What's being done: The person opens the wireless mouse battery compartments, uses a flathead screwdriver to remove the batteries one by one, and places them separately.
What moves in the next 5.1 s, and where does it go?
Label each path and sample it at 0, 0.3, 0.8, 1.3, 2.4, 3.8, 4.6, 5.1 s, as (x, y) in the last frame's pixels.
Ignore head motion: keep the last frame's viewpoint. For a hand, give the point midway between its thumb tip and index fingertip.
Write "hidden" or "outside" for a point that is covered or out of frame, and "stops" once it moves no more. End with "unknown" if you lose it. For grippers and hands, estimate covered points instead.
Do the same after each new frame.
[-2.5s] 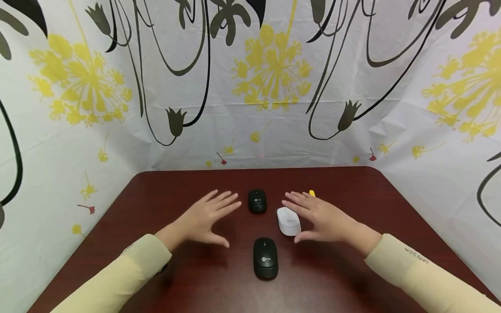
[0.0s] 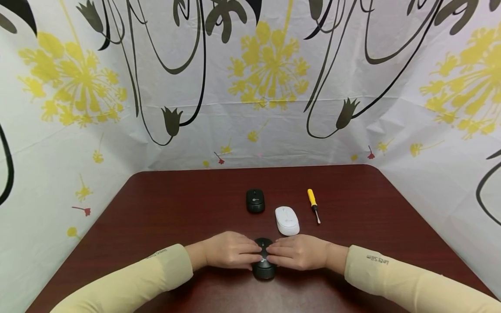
black wireless mouse: (264, 258) (264, 259) (263, 257) (265, 254) (265, 230) (263, 233) stops
left hand: (263, 263) (263, 263) (263, 261) (264, 256) (264, 225) (264, 231) stops

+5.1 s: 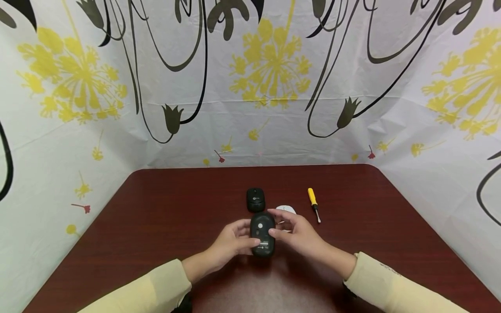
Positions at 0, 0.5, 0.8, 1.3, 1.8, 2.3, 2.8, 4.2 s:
black battery cover: (265, 218) (266, 220) (265, 221) (265, 221) (266, 220) (265, 219) (266, 217) (290, 227)
right hand: (273, 221) (268, 223) (267, 225) (267, 225) (268, 222) (268, 221) (270, 219) (296, 226)

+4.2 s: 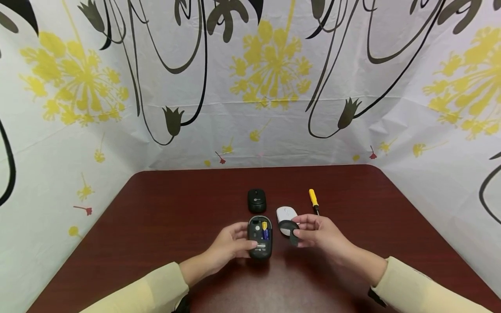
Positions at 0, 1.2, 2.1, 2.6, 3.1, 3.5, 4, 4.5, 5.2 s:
black battery cover: (291, 229) (298, 252) stops
right hand: (297, 227) (303, 251) (304, 252) (304, 253) (304, 251) (305, 241) (310, 214) (318, 190) (320, 187)

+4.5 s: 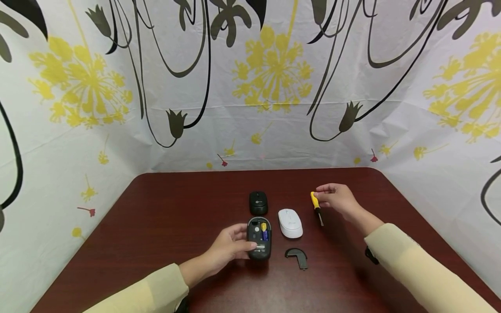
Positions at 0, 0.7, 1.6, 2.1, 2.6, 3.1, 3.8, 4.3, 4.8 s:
yellow-handled flathead screwdriver: (317, 208) (317, 208) (317, 208) (316, 208) (315, 209) (314, 206) (314, 197) (303, 198) (288, 201)
right hand: (320, 192) (321, 190) (320, 197) (318, 197) (318, 198) (319, 193) (319, 181) (311, 179) (298, 181)

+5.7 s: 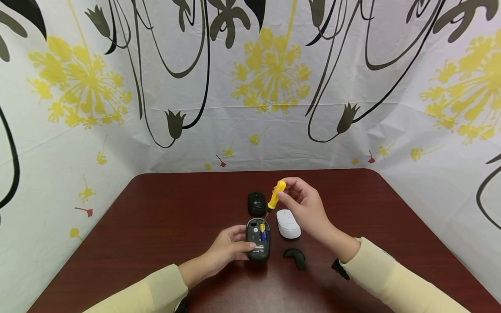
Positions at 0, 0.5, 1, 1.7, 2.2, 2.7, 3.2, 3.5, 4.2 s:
yellow-handled flathead screwdriver: (271, 206) (266, 217) (266, 216) (270, 210) (274, 205) (276, 206) (277, 207) stops
blue and gold battery: (263, 232) (262, 231) (262, 232) (263, 235) (265, 238) (266, 240) stops
right hand: (282, 191) (272, 214) (272, 208) (277, 196) (283, 186) (286, 187) (285, 191) (285, 193) (285, 196)

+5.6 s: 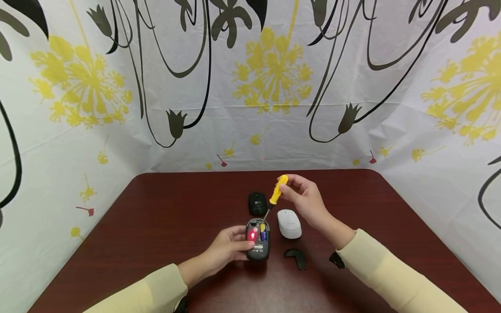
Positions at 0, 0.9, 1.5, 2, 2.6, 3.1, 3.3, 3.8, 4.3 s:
black wireless mouse: (258, 240) (259, 245) (260, 247) (261, 248) (261, 249) (261, 248) stops
yellow-handled flathead screwdriver: (272, 202) (276, 205) (276, 207) (275, 210) (275, 212) (275, 212) (276, 212) (276, 210) (282, 202)
blue and gold battery: (263, 232) (265, 238) (266, 241) (266, 242) (267, 243) (267, 241) stops
right hand: (283, 185) (287, 188) (286, 192) (285, 195) (284, 199) (284, 200) (284, 200) (284, 198) (290, 186)

